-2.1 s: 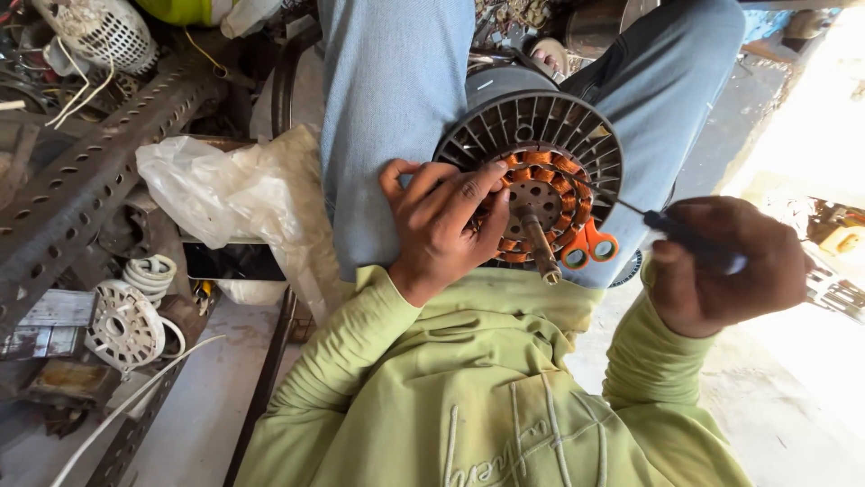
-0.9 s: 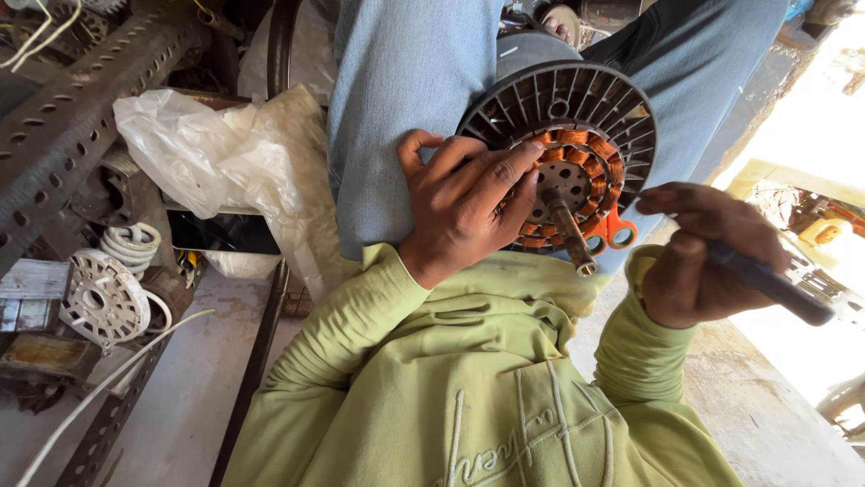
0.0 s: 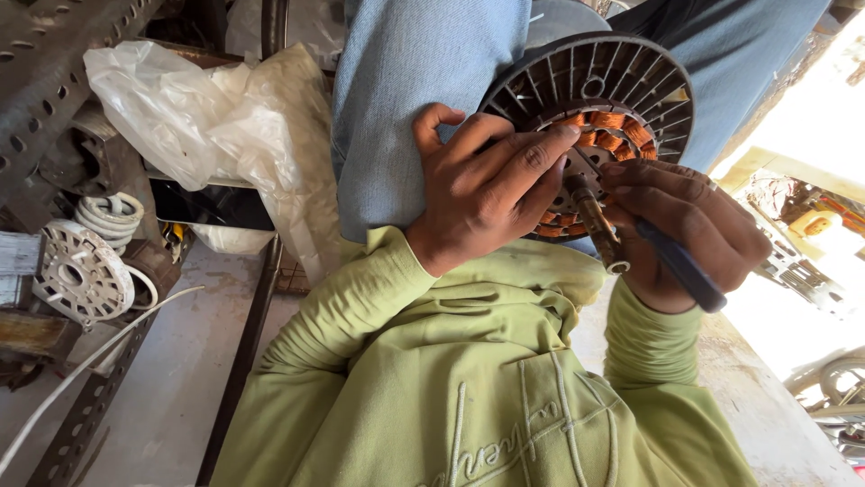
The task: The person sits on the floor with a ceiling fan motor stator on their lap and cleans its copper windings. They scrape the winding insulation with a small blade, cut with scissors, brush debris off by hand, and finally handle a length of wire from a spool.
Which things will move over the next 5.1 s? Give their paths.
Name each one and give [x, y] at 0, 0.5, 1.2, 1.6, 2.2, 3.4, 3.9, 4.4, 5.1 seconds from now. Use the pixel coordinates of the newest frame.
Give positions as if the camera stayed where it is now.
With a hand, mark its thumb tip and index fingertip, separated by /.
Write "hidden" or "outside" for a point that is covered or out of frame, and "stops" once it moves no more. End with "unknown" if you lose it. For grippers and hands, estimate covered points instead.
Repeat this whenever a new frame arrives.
blue-handled screwdriver: [655, 239] [698, 213] [706, 196] [673, 163] [631, 122] [688, 143] [642, 121] [646, 110] [651, 95]
right hand: [611, 192]/[631, 188] [636, 171]/[662, 162] [640, 155]/[665, 153] [631, 146]/[638, 143] [600, 122]/[606, 129] [610, 123]/[637, 122] [588, 126]/[610, 127] unknown

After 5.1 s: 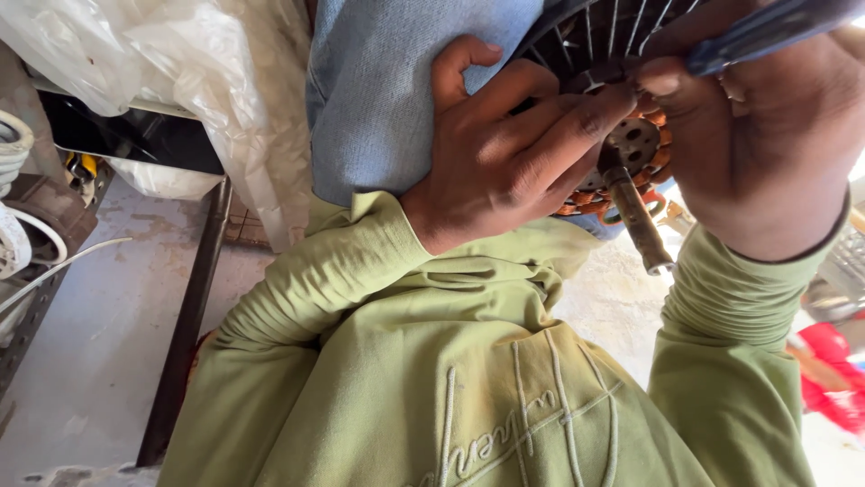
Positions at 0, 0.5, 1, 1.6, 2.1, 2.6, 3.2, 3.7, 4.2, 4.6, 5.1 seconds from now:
blue-handled screwdriver: [737, 43] [768, 102] [716, 87] [756, 93] [739, 115] [742, 63] [729, 34] hidden hidden hidden hidden
fan stator with copper windings: [626, 146] [624, 147] [616, 149] [617, 143] [616, 142] [611, 141] [613, 143] [615, 149] [582, 153] [602, 229] [577, 206]
left hand: [580, 121]/[638, 83] [579, 134]/[632, 97] [575, 132]/[623, 97] [578, 131]/[617, 99] [576, 121]/[613, 93] [568, 123]/[616, 90] [576, 122]/[610, 93] [559, 140]/[586, 116] [575, 242]/[601, 189] [595, 272]/[617, 247] [561, 163]/[563, 140]
right hand: [668, 61]/[669, 62] [730, 75]/[720, 84] [654, 97]/[656, 102] [675, 97]/[680, 94] [671, 109]/[665, 101] [653, 86]/[650, 81] [748, 37]/[745, 38] unknown

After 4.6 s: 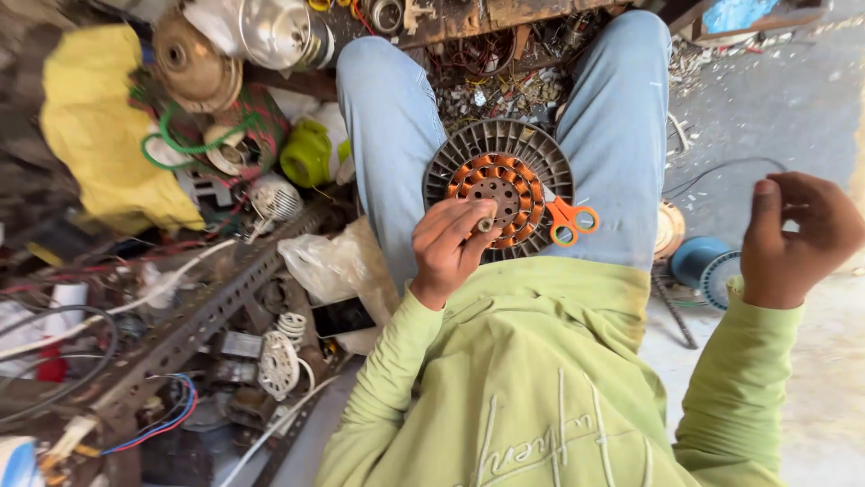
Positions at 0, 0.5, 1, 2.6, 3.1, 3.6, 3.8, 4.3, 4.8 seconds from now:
blue-handled screwdriver: hidden hidden hidden [543, 203] hidden hidden hidden outside outside
fan stator with copper windings: [495, 200] [512, 203] [503, 165] [504, 179] [519, 162] [518, 169] [518, 179] [414, 206] [458, 218]
left hand: [497, 222]/[486, 201] [467, 185]/[459, 175] [468, 159]/[453, 149] [472, 159]/[460, 147] [496, 206]/[478, 174] [518, 184]/[516, 165] [512, 184]/[513, 172] [395, 201]/[415, 187] [430, 211]/[453, 194]

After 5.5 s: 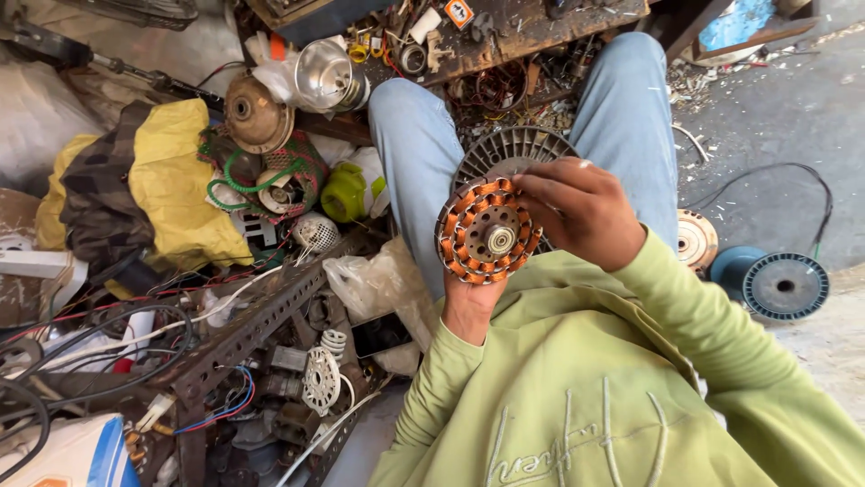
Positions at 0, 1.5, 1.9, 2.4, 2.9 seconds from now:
fan stator with copper windings: [488, 231] [502, 183] [505, 188] stops
left hand: [464, 220]/[484, 206] [489, 205]/[484, 200] [518, 207]/[515, 202] [522, 226]/[513, 214] [515, 207]/[498, 199]
right hand: [528, 203]/[522, 177] [561, 195]/[563, 184] [554, 229]/[564, 183] [563, 228]/[572, 187] [594, 223]/[593, 184]

